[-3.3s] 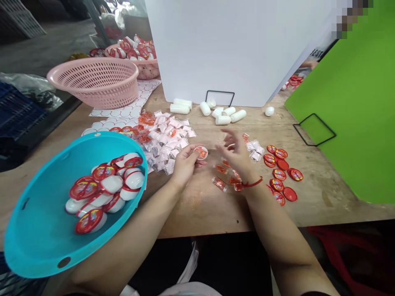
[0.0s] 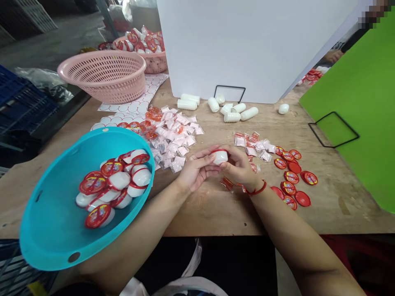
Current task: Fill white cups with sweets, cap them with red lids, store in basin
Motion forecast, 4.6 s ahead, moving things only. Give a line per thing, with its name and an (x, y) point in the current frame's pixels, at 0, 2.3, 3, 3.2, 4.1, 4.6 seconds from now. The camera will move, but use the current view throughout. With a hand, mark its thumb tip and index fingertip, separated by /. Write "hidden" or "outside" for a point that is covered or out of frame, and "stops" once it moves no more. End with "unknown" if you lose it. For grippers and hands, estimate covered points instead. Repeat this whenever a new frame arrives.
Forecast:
white cup: (220, 158) (124, 205) stops
red lid: (218, 151) (116, 209) stops
stack of white cups: (232, 117) (231, 110) (208, 139) (214, 153) stops
left hand: (216, 155)/(219, 147) (217, 166)/(220, 154) (215, 153)/(198, 133) (216, 157)/(213, 146) (219, 153)/(210, 147) (218, 155)/(214, 145)
right hand: (220, 166)/(215, 152) (224, 111)/(234, 101) (209, 127)/(204, 132) (209, 145)/(213, 146) (224, 139)/(217, 137) (218, 144)/(214, 141)

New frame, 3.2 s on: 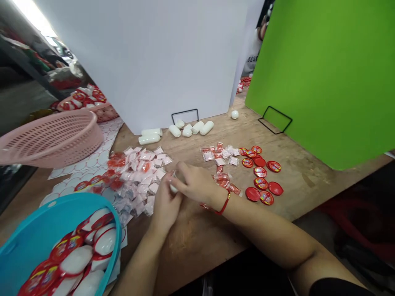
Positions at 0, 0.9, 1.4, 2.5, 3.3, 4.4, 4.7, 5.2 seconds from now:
short stack of white cups: hidden hidden hidden (190, 168) (173, 162) hidden hidden hidden
stack of white cups: (197, 127) (197, 127) (197, 127) (197, 127) (197, 127) (188, 127) (186, 126) (172, 167)
left hand: (182, 184)/(177, 173) (182, 180)/(174, 176) (184, 181)/(178, 172) (176, 186)/(171, 170) (165, 182)/(154, 169) (175, 178)/(171, 165) (173, 178)/(172, 168) (166, 178)/(157, 165)
right hand: (168, 177)/(177, 174) (181, 166)/(176, 164) (178, 172)/(177, 168) (187, 161)/(186, 156) (169, 165)/(168, 155) (178, 125)/(180, 122) (177, 124)/(179, 125) (164, 156)/(174, 163)

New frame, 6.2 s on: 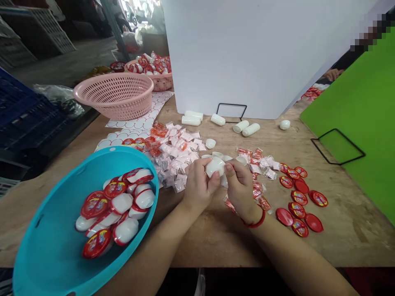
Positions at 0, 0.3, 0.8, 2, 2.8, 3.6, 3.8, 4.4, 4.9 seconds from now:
white cup: hidden hidden hidden (212, 171) (230, 188) (214, 178) (205, 173) (208, 175) (217, 183)
wrapped sweet: hidden hidden hidden hidden (250, 145) (216, 178) (207, 173) (208, 173) hidden
red lid: (285, 217) (285, 217) (285, 217) (285, 217) (285, 217) (286, 214) (286, 214) (214, 173) (218, 178)
right hand: (225, 165)/(222, 175) (219, 173)/(220, 184) (232, 160)/(232, 165) (227, 164)/(228, 159) (246, 151)/(246, 149) (270, 209)/(266, 189) (290, 219)/(279, 209) (219, 180)/(213, 172) (212, 191)/(207, 174)

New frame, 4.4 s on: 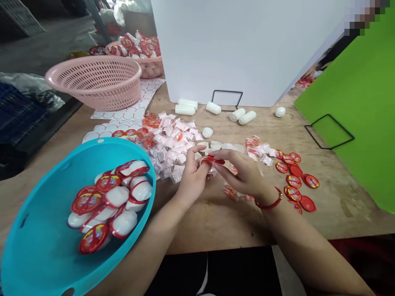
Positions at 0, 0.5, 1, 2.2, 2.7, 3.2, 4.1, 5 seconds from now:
white cup: (206, 164) (216, 172) (214, 174) (227, 166) (223, 168) (133, 211) stops
red lid: (213, 160) (217, 166) (214, 169) (224, 159) (223, 158) (136, 203) stops
white cup: hidden hidden hidden (211, 154) (211, 154) (214, 159) (217, 166) (220, 169)
wrapped sweet: hidden hidden hidden hidden hidden hidden (253, 163) (231, 180)
left hand: (214, 158)/(206, 149) (218, 168)/(214, 152) (219, 174)/(217, 155) (223, 165)/(224, 156) (199, 154)/(201, 146) (227, 175)/(221, 159) (215, 170)/(222, 160) (215, 177)/(231, 160)
right hand: (218, 166)/(212, 158) (211, 179)/(206, 161) (212, 182)/(206, 165) (225, 178)/(220, 160) (211, 180)/(228, 154) (200, 148)/(201, 128) (251, 164)/(253, 165) (235, 179)/(231, 176)

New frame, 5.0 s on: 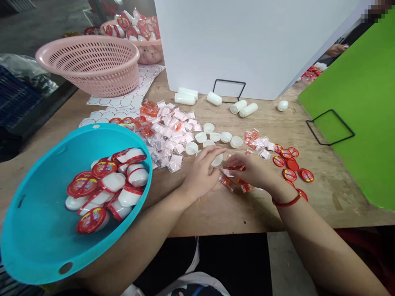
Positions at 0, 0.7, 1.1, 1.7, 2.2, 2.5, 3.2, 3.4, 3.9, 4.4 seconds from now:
wrapped sweet: (228, 172) (230, 159) (221, 161) (218, 162) hidden hidden hidden hidden hidden hidden
red lid: (278, 149) (278, 149) (278, 149) (280, 155) (214, 159) (217, 151) (220, 151) (221, 151) (220, 156) (220, 157)
left hand: (212, 167)/(228, 151) (229, 173)/(232, 151) (228, 162)/(227, 152) (225, 162)/(219, 152) (222, 161)/(212, 146) (224, 164)/(218, 141) (225, 161)/(215, 139) (227, 161)/(219, 143) (223, 160)/(219, 153) (222, 161)/(217, 155)
right hand: (232, 170)/(228, 168) (229, 162)/(233, 155) (225, 169)/(222, 158) (272, 161)/(276, 155) (217, 165)/(208, 154) (219, 155)/(211, 148) (217, 166)/(214, 149) (216, 163)/(214, 151) (214, 172)/(219, 165) (212, 173)/(213, 160)

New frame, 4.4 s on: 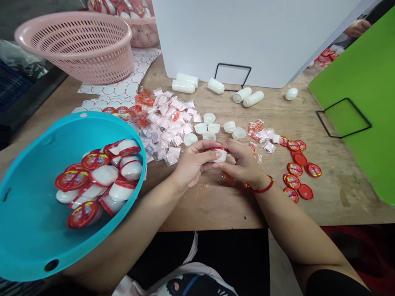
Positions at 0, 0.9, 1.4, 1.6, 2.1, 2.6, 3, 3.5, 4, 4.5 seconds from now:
white cup: (220, 155) (224, 142) (131, 156) stops
red lid: (221, 150) (227, 134) (131, 164) stops
white cup: hidden hidden (204, 149) (205, 150) (219, 151) (219, 152) (222, 155) (221, 155) (215, 151) (209, 145)
wrapped sweet: hidden hidden hidden hidden (262, 136) (257, 139) (225, 148) (221, 154) (216, 150) hidden
red lid: (284, 141) (284, 141) (284, 141) (284, 141) (284, 141) (284, 141) (284, 141) (288, 140) (249, 144) (214, 141)
left hand: (223, 153)/(218, 147) (204, 136)/(199, 130) (213, 157)/(208, 148) (204, 156)/(204, 155) (220, 158)/(219, 158) (225, 160)/(221, 143) (232, 163)/(229, 145) (228, 151)/(219, 149) (221, 147)/(210, 146) (220, 149)/(211, 139)
right hand: (211, 167)/(213, 152) (218, 152)/(229, 128) (215, 128)/(214, 117) (249, 150)/(252, 150) (262, 132)/(265, 133) (257, 135)/(263, 129) (229, 147)/(228, 150) (280, 138)/(287, 129) (246, 153)/(248, 136) (216, 145)/(210, 135)

